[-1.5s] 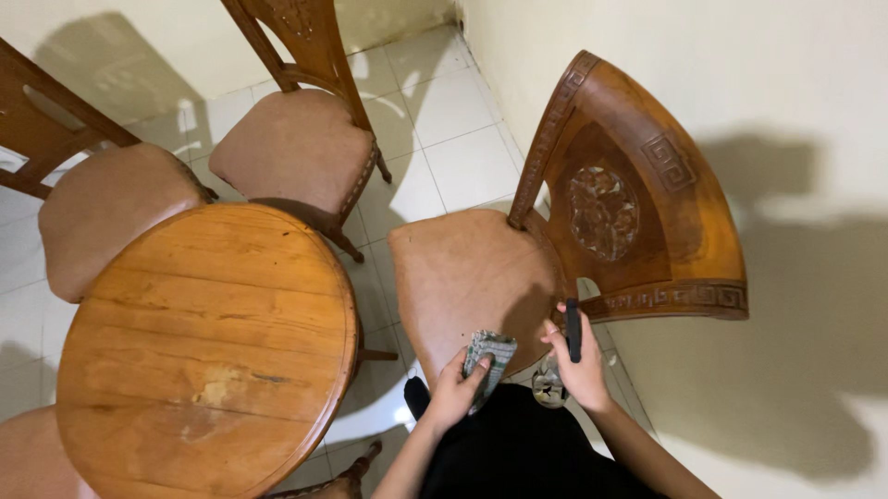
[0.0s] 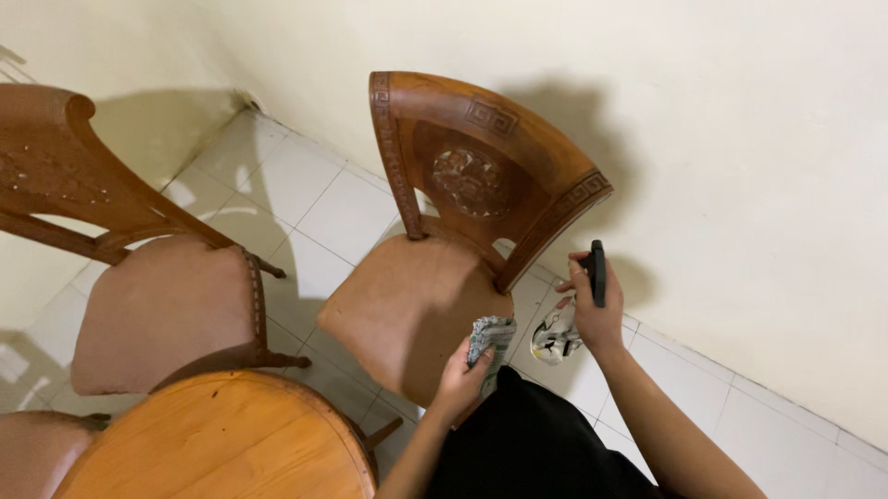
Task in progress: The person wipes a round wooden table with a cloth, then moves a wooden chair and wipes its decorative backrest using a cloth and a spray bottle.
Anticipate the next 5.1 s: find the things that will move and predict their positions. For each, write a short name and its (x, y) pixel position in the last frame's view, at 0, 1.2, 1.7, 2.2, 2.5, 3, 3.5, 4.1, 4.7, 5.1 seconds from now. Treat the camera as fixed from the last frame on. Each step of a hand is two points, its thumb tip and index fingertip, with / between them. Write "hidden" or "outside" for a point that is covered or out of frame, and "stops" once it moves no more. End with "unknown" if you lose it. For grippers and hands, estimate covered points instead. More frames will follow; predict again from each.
green striped cloth: (490, 342) (511, 330) (464, 374) (413, 440) (362, 492) outside outside outside stops
clear spray bottle with black nozzle: (570, 316) (569, 298) (508, 359) (443, 426) (375, 478) outside outside outside outside outside
left hand: (491, 351)/(492, 340) (517, 329)/(513, 319) (465, 380)/(460, 362) (405, 459)/(400, 440) outside outside outside outside (397, 488)/outside (409, 403)/(409, 416)
right hand: (576, 266)/(573, 259) (557, 267)/(551, 247) (494, 326)/(485, 306) (428, 397)/(428, 397) (355, 456)/(368, 438) outside outside outside/(319, 489) (376, 458)/(371, 416) (431, 359)/(447, 336)

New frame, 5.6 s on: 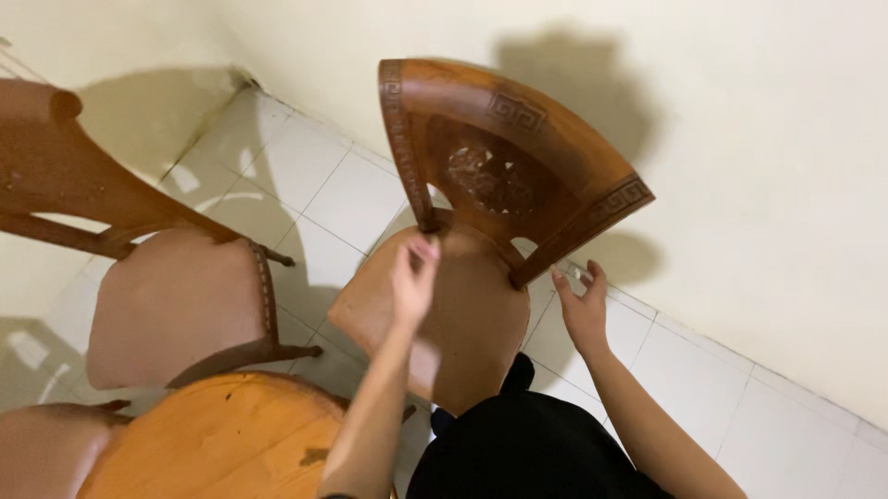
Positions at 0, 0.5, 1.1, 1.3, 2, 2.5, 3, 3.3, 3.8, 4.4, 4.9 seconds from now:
carved wooden chair with brown seat: (472, 247) (508, 211) (532, 169) (539, 163) (554, 156) (556, 158) (558, 158) (544, 155) (547, 153) (545, 162) (574, 185)
left hand: (433, 250)/(427, 251) (434, 120)/(413, 114) (446, 60)/(450, 67) (455, 50)/(459, 52) (502, 27)/(502, 35) (514, 24)/(512, 40) (494, 32)/(491, 44) (471, 37)/(469, 46) (472, 43)/(469, 47) (478, 44)/(474, 48) (535, 59)/(535, 61)
right hand: (556, 274)/(592, 263) (574, 229)/(581, 229) (597, 212)/(603, 209) (602, 207)/(605, 206) (614, 215)/(619, 212) (618, 225)/(623, 221) (635, 204)/(640, 196) (622, 198)/(625, 187) (626, 194)/(629, 182) (622, 202)/(626, 196) (651, 247)/(658, 241)

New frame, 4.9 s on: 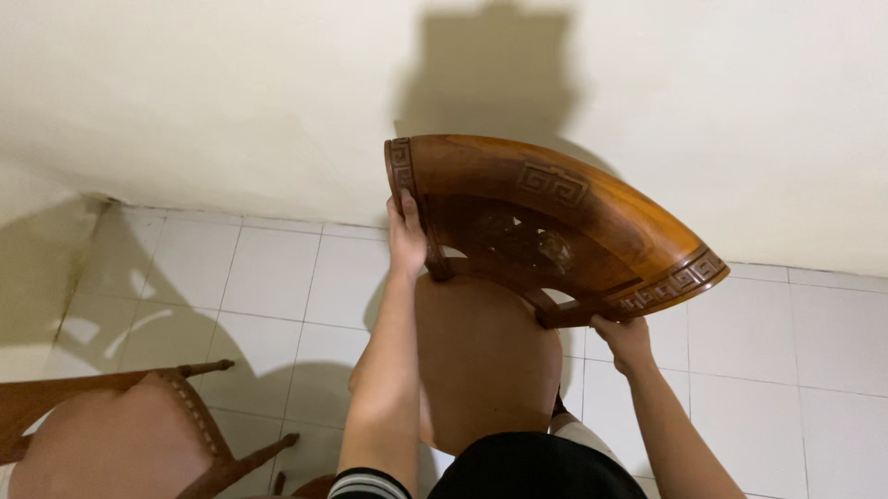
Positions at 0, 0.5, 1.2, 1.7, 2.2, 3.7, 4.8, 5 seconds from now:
carved wooden chair with brown seat: (497, 287) (493, 283) (475, 302) (475, 302) (475, 302) (480, 254) (491, 274) (497, 279)
left hand: (406, 196)/(407, 189) (386, 207)/(384, 201) (433, 334)/(414, 323) (452, 454)/(438, 443) (457, 451)/(443, 442) (386, 337)/(368, 342) (386, 367)/(363, 374) (390, 369)/(365, 373)
right hand: (592, 318)/(596, 307) (586, 300)/(587, 285) (542, 334)/(566, 295) (545, 422)/(547, 440) (560, 455)/(560, 447) (544, 389)/(565, 403) (554, 422)/(580, 438) (561, 425)/(586, 440)

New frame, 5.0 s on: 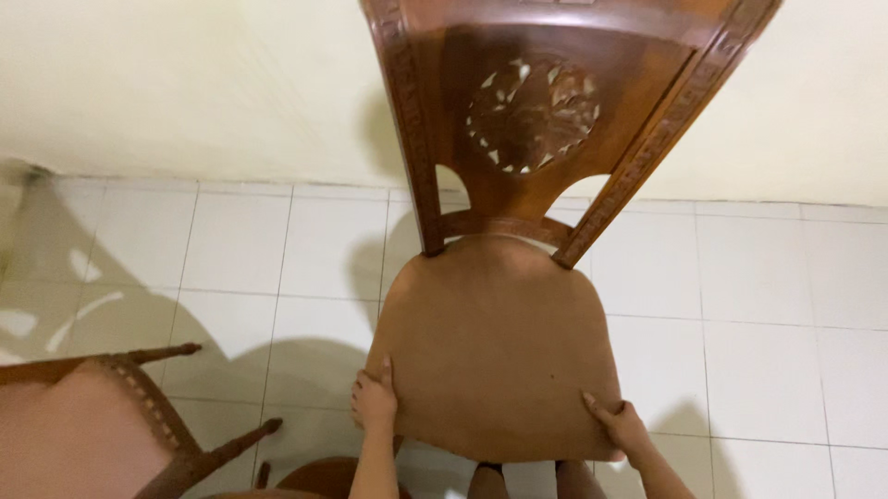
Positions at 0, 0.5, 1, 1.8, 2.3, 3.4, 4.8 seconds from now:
carved wooden chair with brown seat: (502, 236) (490, 237) (487, 227) (545, 273) stops
left hand: (390, 362)/(361, 372) (387, 380)/(355, 381) (388, 372)/(355, 368) (521, 457)/(510, 443) (542, 477)/(526, 455) outside outside
right hand: (588, 395)/(614, 409) (574, 392)/(608, 396) (574, 380)/(615, 380) (602, 460)/(599, 434) (631, 482)/(621, 451) outside outside

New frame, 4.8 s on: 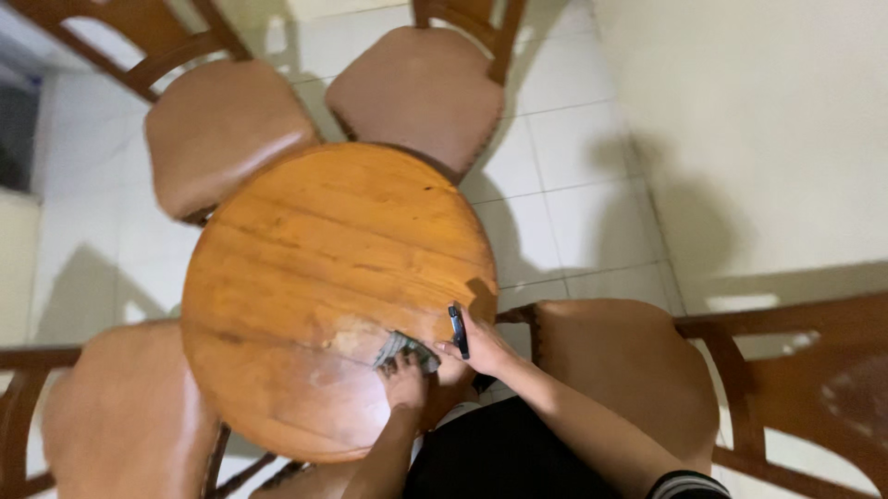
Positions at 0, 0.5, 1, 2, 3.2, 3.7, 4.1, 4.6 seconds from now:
green striped cloth: (407, 353) (562, 330) (680, 384) outside outside (843, 383) (886, 364) (865, 342)
clear spray bottle with black nozzle: (459, 340) (590, 363) (679, 447) outside (859, 469) (821, 429) (872, 403) (850, 388)
left hand: (422, 373)/(409, 352) (559, 326)/(557, 306) (684, 391)/(683, 371) outside outside (832, 377)/(835, 365) (877, 362)/(868, 353) (855, 337)/(841, 326)
right hand: (438, 346)/(455, 299) (604, 346)/(630, 315) (751, 435)/(783, 436) outside outside outside outside outside

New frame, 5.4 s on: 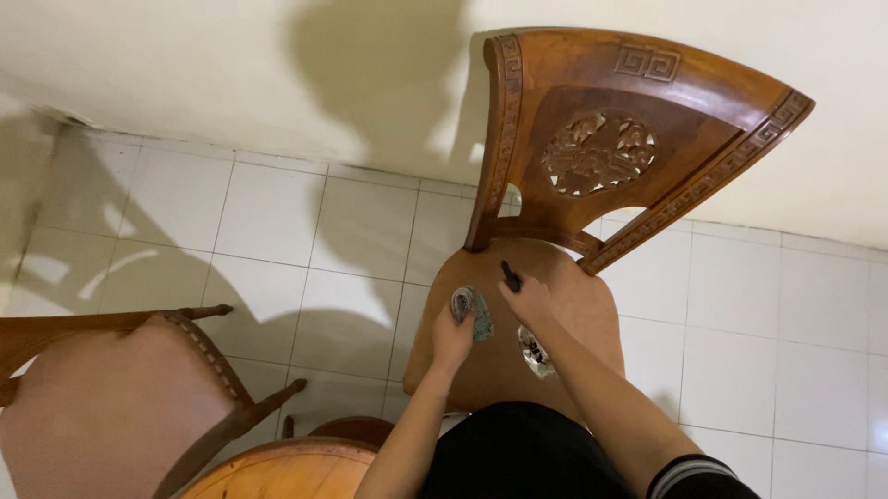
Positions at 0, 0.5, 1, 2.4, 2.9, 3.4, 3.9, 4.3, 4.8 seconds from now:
green striped cloth: (472, 312) (505, 308) (521, 318) (459, 310) (473, 299) (486, 305) (565, 319) (615, 331) (615, 328)
clear spray bottle with black nozzle: (529, 331) (597, 348) (603, 371) (489, 298) (480, 248) (521, 290) (618, 333) (654, 369) (661, 350)
left hand: (472, 310)/(464, 304) (504, 304)/(496, 301) (517, 316)/(512, 307) (456, 310)/(453, 299) (469, 297)/(467, 284) (483, 303)/(479, 290) (568, 314)/(562, 305) (618, 327)/(611, 317) (618, 325)/(608, 314)
right hand: (500, 283)/(512, 282) (589, 289)/(596, 298) (596, 314)/(605, 311) (473, 246)/(488, 242) (461, 199)/(479, 202) (511, 241)/(524, 230) (621, 286)/(628, 275) (654, 311)/(652, 305) (650, 290)/(649, 292)

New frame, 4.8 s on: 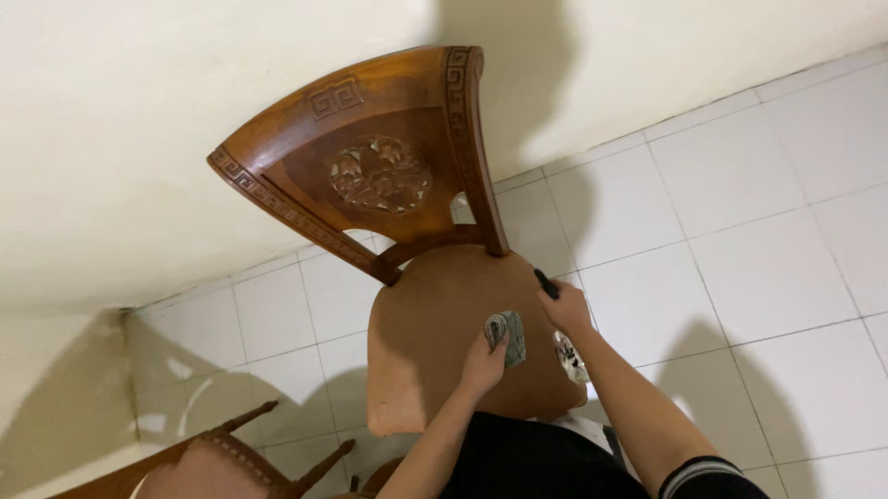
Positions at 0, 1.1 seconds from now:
green striped cloth: (506, 335) (506, 298)
clear spray bottle with black nozzle: (566, 338) (541, 210)
left hand: (504, 333)/(501, 323) (501, 298)/(494, 284)
right hand: (537, 287)/(545, 285) (527, 150)/(524, 156)

